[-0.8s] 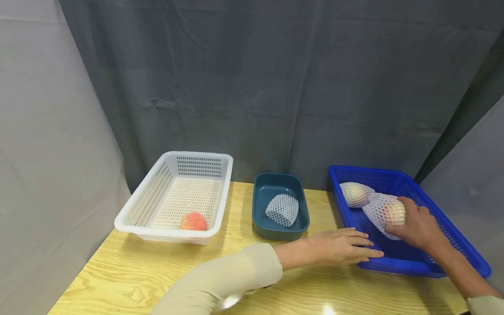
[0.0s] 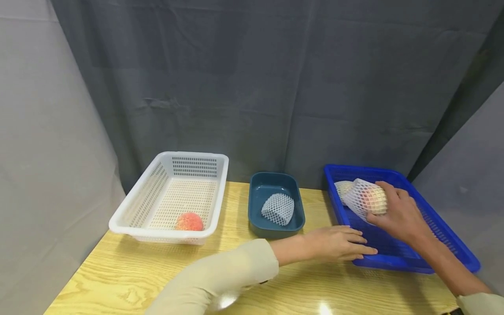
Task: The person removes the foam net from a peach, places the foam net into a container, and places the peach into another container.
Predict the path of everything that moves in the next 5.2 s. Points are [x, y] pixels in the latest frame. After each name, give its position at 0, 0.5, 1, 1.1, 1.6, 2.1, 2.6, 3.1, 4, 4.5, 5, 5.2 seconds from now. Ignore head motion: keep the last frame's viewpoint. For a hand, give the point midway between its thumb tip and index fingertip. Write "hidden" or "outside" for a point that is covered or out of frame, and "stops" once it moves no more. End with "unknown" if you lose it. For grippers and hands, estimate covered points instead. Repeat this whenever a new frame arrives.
yellow-pink peach: [374, 200] [363, 202] [354, 203] [350, 204] [338, 206] [326, 213] [314, 226] [308, 237] [291, 259] stops
white foam net: [365, 199] [354, 201] [345, 202] [342, 203] [330, 206] [317, 212] [305, 227] [299, 238] [284, 262] stops
left hand: [372, 252] [367, 250] [339, 227] [331, 220] [312, 212] [300, 217] [288, 229] [276, 242] [267, 251] unknown
right hand: [375, 198] [365, 199] [356, 200] [353, 200] [340, 203] [327, 209] [316, 222] [310, 232] [294, 253] stops

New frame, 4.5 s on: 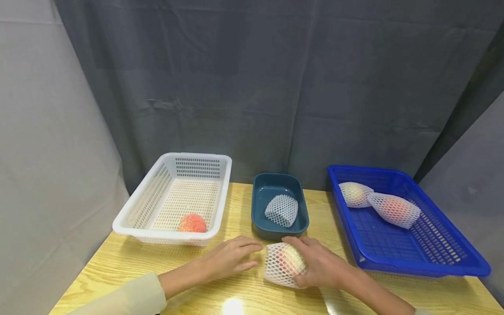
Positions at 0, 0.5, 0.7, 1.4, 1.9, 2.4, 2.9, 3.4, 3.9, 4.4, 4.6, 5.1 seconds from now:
yellow-pink peach: [291, 261] [292, 260] [292, 261] [294, 260] [294, 260] [293, 261] [294, 256] [294, 243] [297, 236] [293, 233] [291, 236] [285, 239]
white foam net: [285, 264] [286, 264] [287, 264] [290, 264] [290, 265] [287, 264] [286, 257] [285, 244] [287, 236] [285, 233] [284, 235] [283, 239]
right hand: [295, 255] [295, 253] [296, 253] [310, 254] [306, 257] [297, 255] [297, 250] [299, 239] [302, 232] [298, 230] [296, 231] [292, 235]

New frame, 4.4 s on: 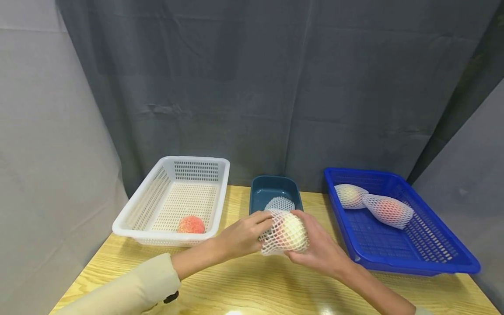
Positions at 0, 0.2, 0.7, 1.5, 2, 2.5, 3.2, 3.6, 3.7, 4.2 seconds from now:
yellow-pink peach: [290, 233] [288, 235] [282, 239] [259, 220] [240, 211] [226, 205] [208, 200] [204, 199] [203, 199] [197, 198]
white foam net: [283, 233] [282, 235] [280, 238] [286, 217] [277, 211] [274, 215] stops
left hand: [277, 230] [280, 235] [284, 242] [270, 220] [251, 212] [237, 204] [220, 198] [216, 197] [215, 197] [210, 195]
right hand: [295, 230] [293, 231] [289, 235] [301, 214] [294, 209] [289, 211] [286, 208] [285, 207] [285, 206] [281, 202]

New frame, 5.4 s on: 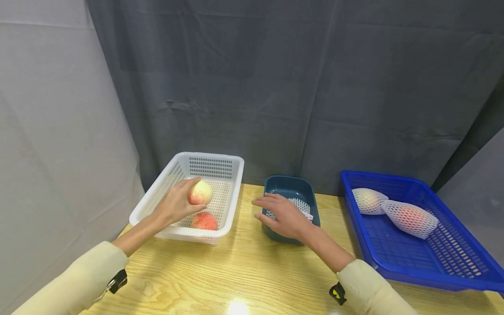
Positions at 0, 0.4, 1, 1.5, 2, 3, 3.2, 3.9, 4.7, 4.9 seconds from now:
yellow-pink peach: [199, 193] [195, 194] [190, 198] [187, 202] [183, 205] [181, 210] [181, 210] [179, 212] [174, 212] [172, 213]
left hand: [213, 191] [209, 191] [202, 195] [199, 199] [197, 201] [196, 208] stops
right hand: [261, 208] [250, 215] [238, 222] [231, 223] [227, 223] stops

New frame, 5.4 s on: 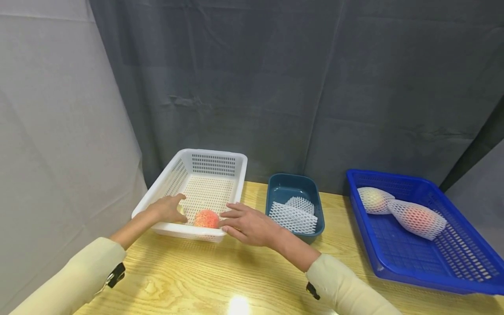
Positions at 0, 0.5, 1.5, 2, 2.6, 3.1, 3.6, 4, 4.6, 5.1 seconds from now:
left hand: [196, 208] [196, 203] [244, 186] [258, 190] [276, 191] [291, 196] [302, 200] [311, 204] [331, 217] [347, 227]
right hand: [230, 226] [231, 219] [267, 197] unknown

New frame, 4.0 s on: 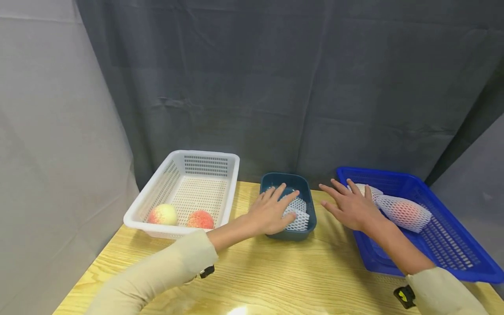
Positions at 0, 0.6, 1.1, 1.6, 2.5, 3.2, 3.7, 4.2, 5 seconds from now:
left hand: [303, 202] [322, 214] [338, 223] [357, 232] [381, 241] [385, 244] stops
right hand: [326, 193] [342, 197] [353, 200] [358, 200] unknown

